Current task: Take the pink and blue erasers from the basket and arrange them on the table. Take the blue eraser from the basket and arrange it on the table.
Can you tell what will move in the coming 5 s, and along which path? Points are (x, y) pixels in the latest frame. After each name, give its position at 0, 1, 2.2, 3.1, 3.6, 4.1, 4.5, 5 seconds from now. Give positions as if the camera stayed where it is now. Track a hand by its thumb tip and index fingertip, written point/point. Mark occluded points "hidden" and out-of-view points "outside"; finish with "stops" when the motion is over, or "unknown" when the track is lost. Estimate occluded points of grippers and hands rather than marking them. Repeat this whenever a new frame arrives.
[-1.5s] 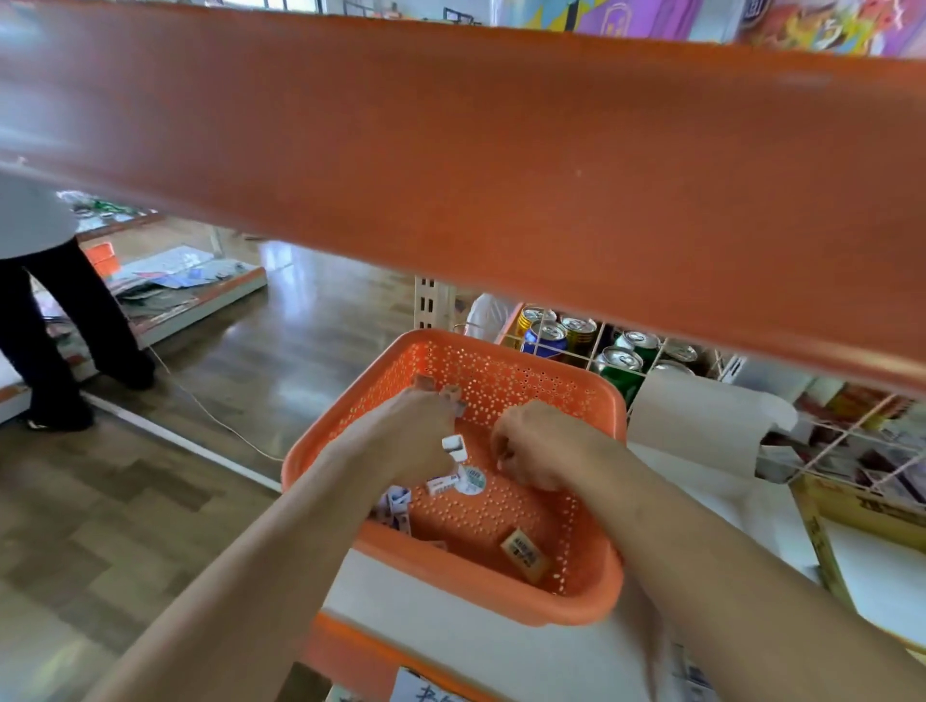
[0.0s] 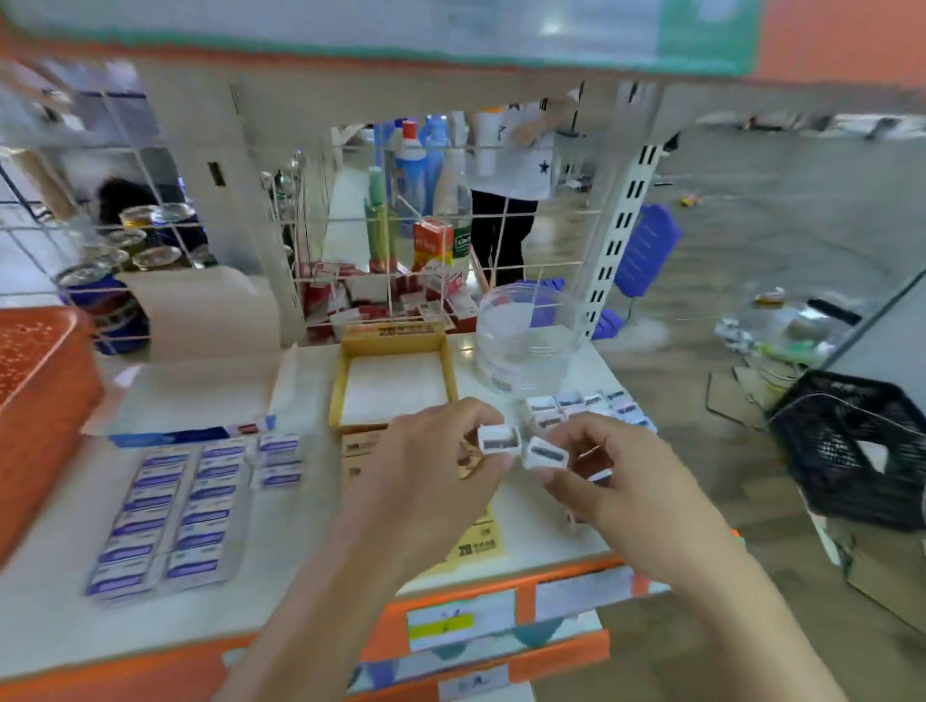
white pencil sharpener: (499, 439) (561, 447) hidden hidden hidden hidden hidden hidden
white pencil sharpener: (546, 454) (589, 438) hidden hidden hidden hidden hidden hidden
blue and white eraser: hidden hidden hidden hidden hidden outside outside (81, 444)
blue and white eraser: outside outside outside outside outside outside outside (249, 427)
left hand: (514, 440)/(513, 420) (560, 446)/(553, 433) (168, 442)/(148, 400) outside outside outside outside (119, 447)/(106, 434)
right hand: (532, 468)/(536, 463) (600, 448)/(574, 424) (285, 434)/(263, 376) outside outside outside outside (249, 434)/(233, 426)

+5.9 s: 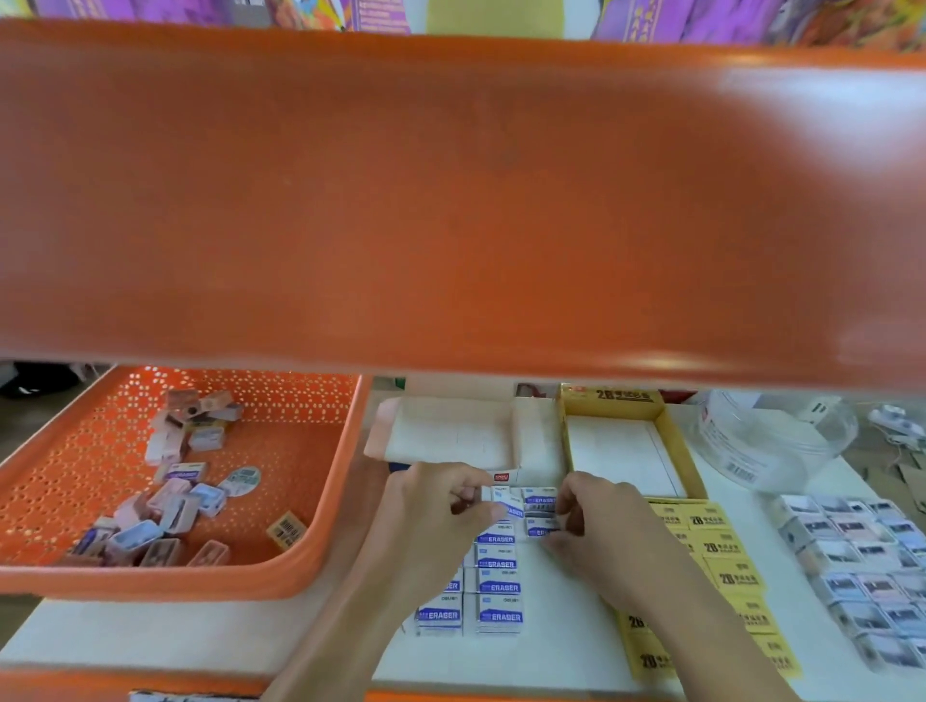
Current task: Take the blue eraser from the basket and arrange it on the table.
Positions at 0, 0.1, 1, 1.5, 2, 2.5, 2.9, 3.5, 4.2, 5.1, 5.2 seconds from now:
blue and white eraser: (502, 499) (504, 500) (549, 519) (546, 523) stops
left hand: (506, 491)/(497, 458) (507, 491)/(497, 459) (539, 502)/(539, 490) (508, 470)/(494, 495) (496, 473)/(509, 494) (491, 449)/(500, 467) (257, 456)/(261, 427) (128, 528)/(145, 514) (171, 489)/(192, 475) (122, 499)/(138, 489) (132, 464)/(155, 459)
right hand: (550, 526)/(552, 515) (547, 525)/(550, 512) (535, 528)/(542, 524) (563, 517)/(539, 500) (553, 511)/(527, 488) (533, 495)/(523, 452) (324, 465)/(319, 418) (276, 520)/(273, 515) (266, 493)/(260, 486) (192, 493)/(194, 489) (188, 500)/(196, 492)

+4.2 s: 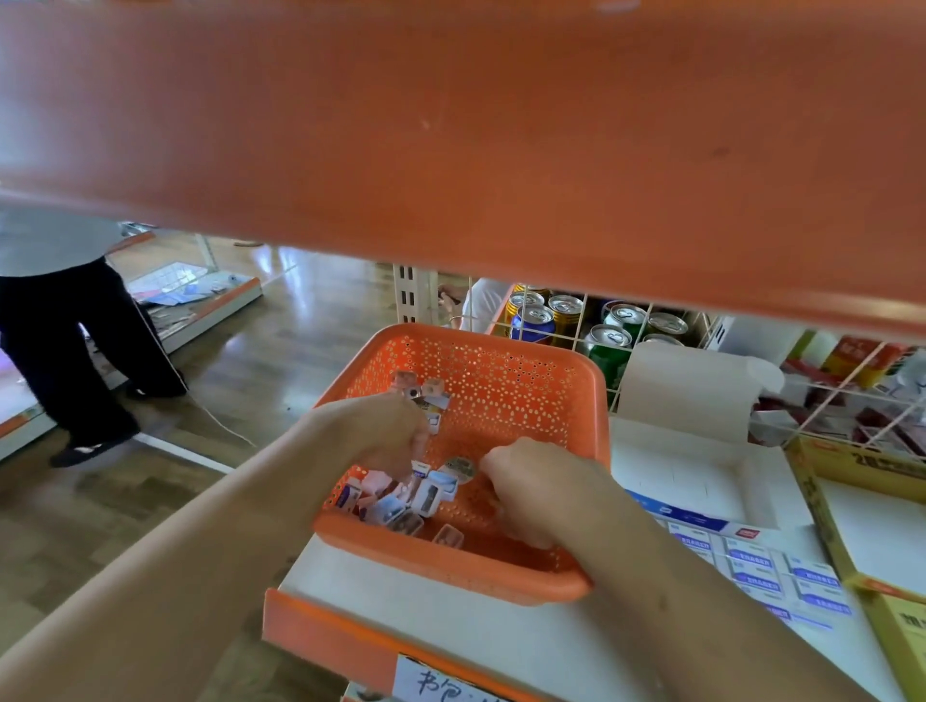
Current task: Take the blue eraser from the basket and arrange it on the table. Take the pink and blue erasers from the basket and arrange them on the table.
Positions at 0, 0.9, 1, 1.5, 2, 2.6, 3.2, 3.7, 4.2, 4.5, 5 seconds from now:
blue and white eraser: hidden hidden hidden (502, 433) (845, 589) (782, 601) (821, 615) (779, 601) (823, 631) stops
blue and white eraser: hidden hidden hidden (546, 399) (923, 667) (830, 652) (836, 649) (841, 646) hidden hidden hidden
left hand: (407, 464)/(420, 454) (375, 465)/(384, 458) (389, 435)/(403, 434) (491, 445)/(499, 416) (832, 589)/(851, 565) (790, 609)/(789, 578) (800, 612)/(834, 591) (797, 591)/(788, 556) (782, 593)/(775, 564) (812, 583)/(798, 546) (427, 481)/(437, 459)
right hand: (502, 490)/(490, 480) (424, 472)/(425, 468) (421, 477)/(429, 472) (527, 400)/(528, 391) (923, 678)/outside (869, 647)/(815, 616) (853, 639)/(823, 585) (886, 649)/(839, 626) (863, 633)/(857, 621) (836, 607)/(871, 616) (551, 468)/(532, 449)

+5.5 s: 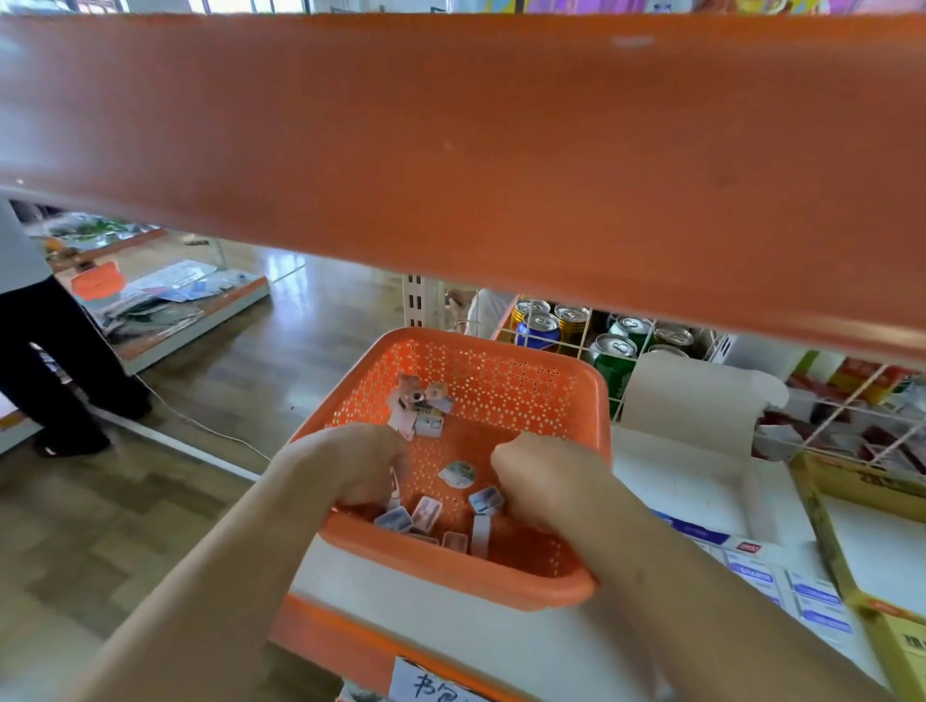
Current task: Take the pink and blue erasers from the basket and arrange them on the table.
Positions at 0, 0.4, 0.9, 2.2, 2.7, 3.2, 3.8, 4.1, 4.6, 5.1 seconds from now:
pink pencil sharpener: (395, 488) (403, 482) (545, 439) outside outside outside hidden hidden hidden hidden
blue pencil sharpener: (486, 499) (538, 477) (629, 438) outside outside outside hidden hidden hidden hidden
blue pencil sharpener: (392, 520) (392, 520) (392, 520) hidden hidden hidden hidden hidden hidden (458, 466)
white pencil sharpener: (480, 534) (480, 534) (480, 534) (480, 534) (480, 534) (480, 534) (480, 534) (480, 534) (480, 534) (490, 464)
left hand: (375, 479)/(408, 480) (394, 484)/(393, 484) (543, 460)/(546, 432) outside outside outside outside (883, 643)/(797, 571) (408, 492)/(428, 488) (455, 479)/(474, 466)
right hand: (531, 481)/(514, 476) (505, 507)/(486, 496) (600, 440)/(601, 430) outside outside outside outside outside/(864, 550) (507, 519)/(499, 506) (498, 471)/(491, 470)

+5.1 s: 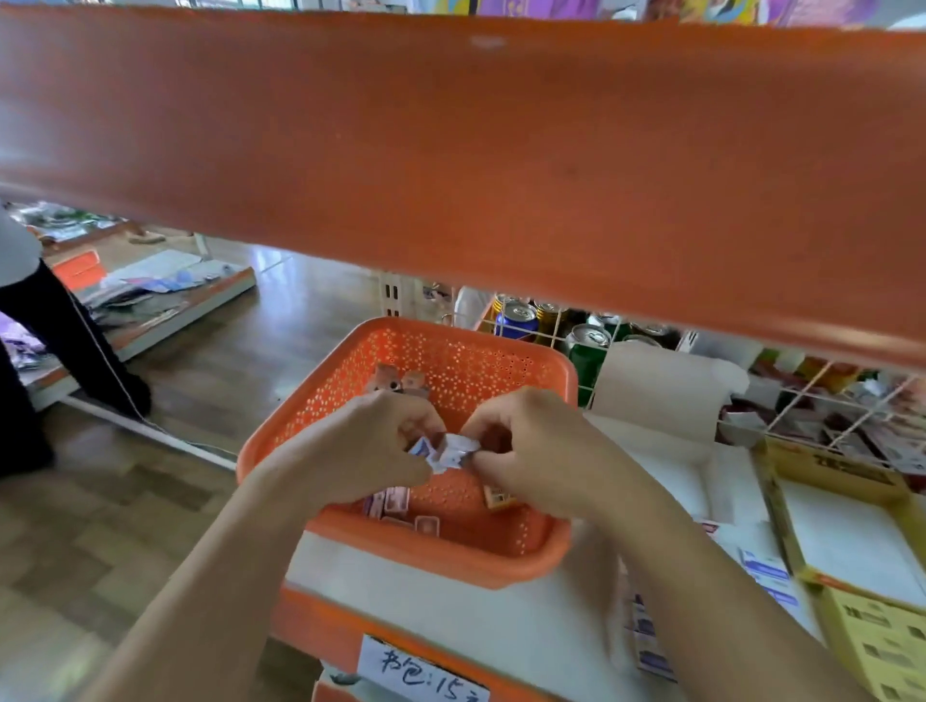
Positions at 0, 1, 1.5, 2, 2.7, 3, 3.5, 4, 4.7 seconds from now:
blue pencil sharpener: (424, 452) outside outside outside outside outside hidden hidden hidden
white pencil sharpener: (459, 450) outside outside outside outside outside hidden hidden hidden
left hand: (423, 465)/(442, 452) outside outside outside outside outside outside (520, 511)/(501, 457) (388, 499)/(407, 506)
right hand: (463, 456)/(457, 455) outside outside outside outside outside outside (593, 518)/(571, 458) (440, 522)/(441, 512)

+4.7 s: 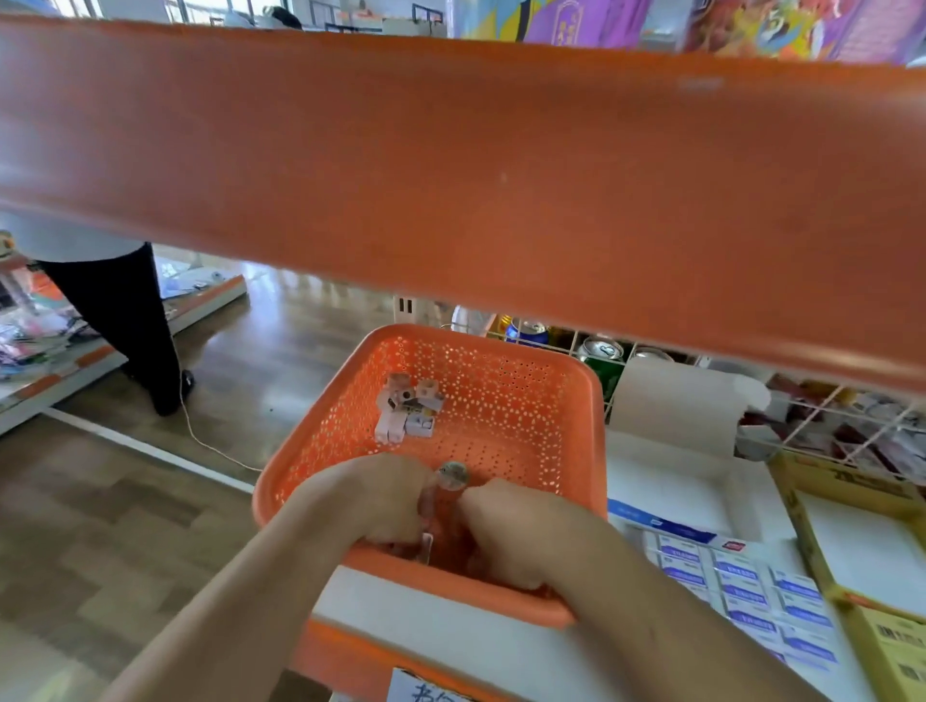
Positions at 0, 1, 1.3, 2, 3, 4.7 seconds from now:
pink pencil sharpener: hidden (588, 487) (802, 517) outside outside hidden
pink pencil sharpener: hidden (646, 501) (862, 568) outside outside hidden
left hand: (410, 521)/(428, 527) (603, 499)/(568, 482) (795, 494)/(818, 477) outside outside (488, 504)/(503, 475)
right hand: (466, 545)/(464, 534) (621, 505)/(644, 505) (821, 579)/(864, 580) outside outside (611, 528)/(584, 454)

